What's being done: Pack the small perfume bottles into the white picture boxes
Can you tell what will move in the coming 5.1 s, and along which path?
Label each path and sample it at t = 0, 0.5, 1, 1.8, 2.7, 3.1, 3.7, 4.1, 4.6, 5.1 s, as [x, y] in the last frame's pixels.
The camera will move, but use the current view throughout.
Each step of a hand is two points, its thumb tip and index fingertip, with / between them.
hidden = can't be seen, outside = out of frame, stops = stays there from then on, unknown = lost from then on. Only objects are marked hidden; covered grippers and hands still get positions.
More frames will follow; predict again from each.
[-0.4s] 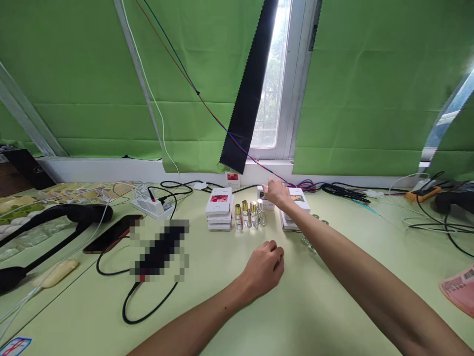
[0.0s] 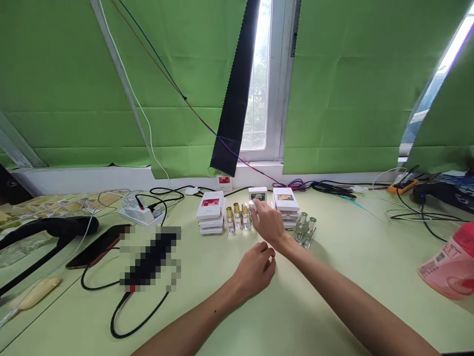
left hand: [270, 260]/[275, 263] [274, 265]/[278, 274] [276, 261]/[268, 276] [236, 224]/[235, 212] [234, 224]/[232, 206] [234, 226]/[232, 206] [236, 226]/[234, 212] stops
right hand: [252, 208]/[251, 205] [261, 225]/[257, 225] [257, 232]/[252, 232] [254, 234]/[250, 235] [252, 237]/[248, 239] [251, 238]/[247, 240] [255, 231]/[252, 225] [275, 217]/[283, 203] [279, 217]/[285, 202] [276, 217]/[281, 204]

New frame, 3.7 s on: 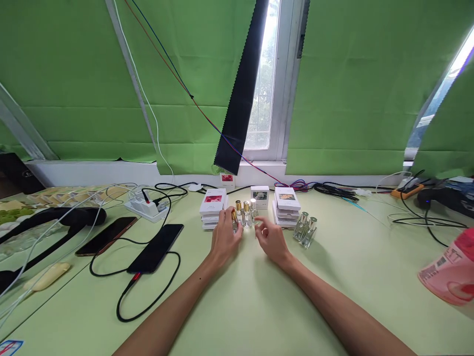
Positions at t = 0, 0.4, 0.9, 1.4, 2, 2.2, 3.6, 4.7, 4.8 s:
white box with yellow flower picture: [287, 198] [287, 198] [287, 198] [287, 198] [286, 199] [286, 200] [286, 205] [262, 210] [260, 211]
right hand: [256, 228]/[252, 222] [275, 215]/[284, 202] [280, 215]/[286, 201] [276, 215]/[282, 203] [278, 216]/[281, 204] [277, 216]/[281, 204] [273, 219]/[275, 203] [259, 238]/[247, 233] [258, 240]/[244, 236]

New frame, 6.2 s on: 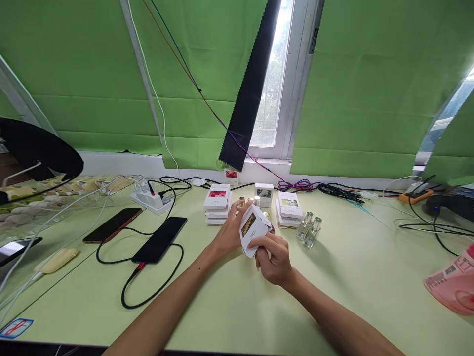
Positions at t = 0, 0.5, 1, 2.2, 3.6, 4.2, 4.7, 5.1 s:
white box with yellow flower picture: [254, 228] [252, 223] [243, 204] [232, 196] [236, 196] [240, 198] [250, 203] [250, 209]
round gold-capped perfume bottle: [250, 211] [250, 211] [250, 211] [250, 211] [252, 216] [256, 223] [262, 240] [264, 241]
pinkish gold-capped perfume bottle: [268, 222] [275, 214] stops
left hand: [255, 235]/[253, 202] [254, 233]/[248, 206] [251, 219]/[235, 198] [242, 211]/[222, 193] [245, 211]/[222, 191] [248, 214]/[227, 193] [259, 222]/[239, 198] [260, 227]/[246, 204]
right hand: [261, 245]/[248, 254] [273, 231]/[266, 227] [271, 214]/[273, 208] [256, 225]/[251, 212] [253, 222]/[246, 203] [255, 230]/[249, 215] [263, 233]/[261, 226] [262, 232]/[261, 226]

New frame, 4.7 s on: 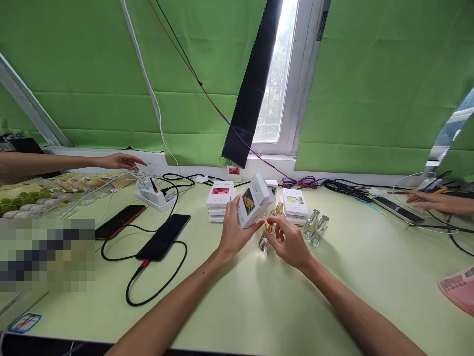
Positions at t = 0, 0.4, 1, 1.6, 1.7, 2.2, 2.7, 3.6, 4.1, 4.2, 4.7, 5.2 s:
white box with yellow flower picture: [254, 201] [254, 206] [251, 214] [256, 224] [256, 223] [253, 221] [254, 223] [253, 223] [253, 224] [253, 224] [252, 227] [251, 229]
left hand: [263, 220]/[242, 195] [264, 225]/[249, 202] [254, 232]/[247, 205] [256, 242]/[246, 214] [255, 242]/[246, 213] [258, 242]/[249, 204] [259, 245]/[250, 202] [259, 245]/[246, 213] [257, 243]/[245, 215] [257, 244]/[245, 217] [255, 247]/[253, 216] [253, 249]/[256, 214]
right hand: [267, 231]/[265, 224] [266, 231]/[265, 224] [261, 232]/[265, 224] [263, 243]/[264, 232] [264, 242]/[263, 231] [263, 239]/[264, 206] [261, 242]/[256, 215] [263, 241]/[262, 213] [263, 242]/[262, 215] [263, 242]/[262, 216] [262, 243]/[260, 221] [262, 243]/[259, 222]

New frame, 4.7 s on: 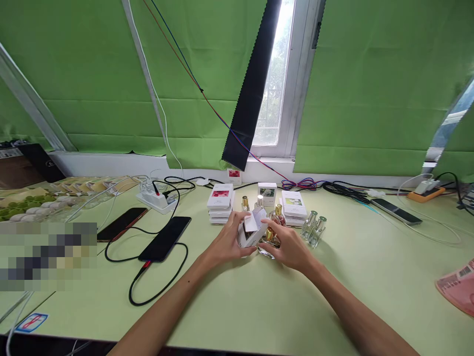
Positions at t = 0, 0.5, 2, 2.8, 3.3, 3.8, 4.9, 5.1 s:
white box with yellow flower picture: [252, 228] [251, 230] [250, 228] [246, 223] [243, 218] [242, 219] [254, 232] [254, 233]
round gold-capped perfume bottle: [267, 243] [267, 245] [267, 244] [267, 242] [266, 242] [264, 242] [282, 222] [282, 222]
left hand: [255, 248]/[252, 218] [253, 250]/[256, 216] [254, 250]/[253, 219] [253, 241]/[245, 215] [248, 235]/[241, 213] [245, 234]/[242, 212] [253, 251]/[256, 218] [254, 252]/[256, 218]
right hand: [262, 244]/[260, 222] [262, 244]/[259, 224] [261, 244]/[257, 223] [262, 243]/[263, 212] [262, 245]/[260, 221] [262, 243]/[259, 221] [284, 213]/[294, 206] [284, 213]/[294, 208]

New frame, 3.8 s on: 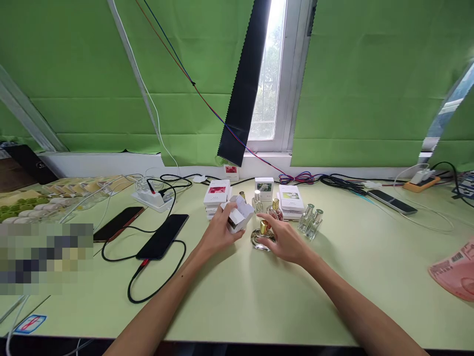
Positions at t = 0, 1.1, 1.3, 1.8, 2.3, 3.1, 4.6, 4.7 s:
white box with yellow flower picture: [239, 215] [251, 227] [251, 228] [253, 231] [254, 233] stops
round gold-capped perfume bottle: [261, 236] [279, 216] [278, 216] [275, 218] [273, 221] [271, 225] stops
left hand: [242, 230]/[238, 208] [251, 246]/[253, 213] [251, 247]/[253, 214] [254, 250]/[255, 215] [256, 251]/[256, 217] [259, 251]/[256, 219] stops
right hand: [260, 238]/[256, 216] [280, 208]/[290, 200] [280, 208]/[290, 202] [277, 209]/[287, 205] [274, 210]/[283, 208] [268, 214]/[279, 212] [267, 216]/[275, 221] [266, 217]/[274, 221]

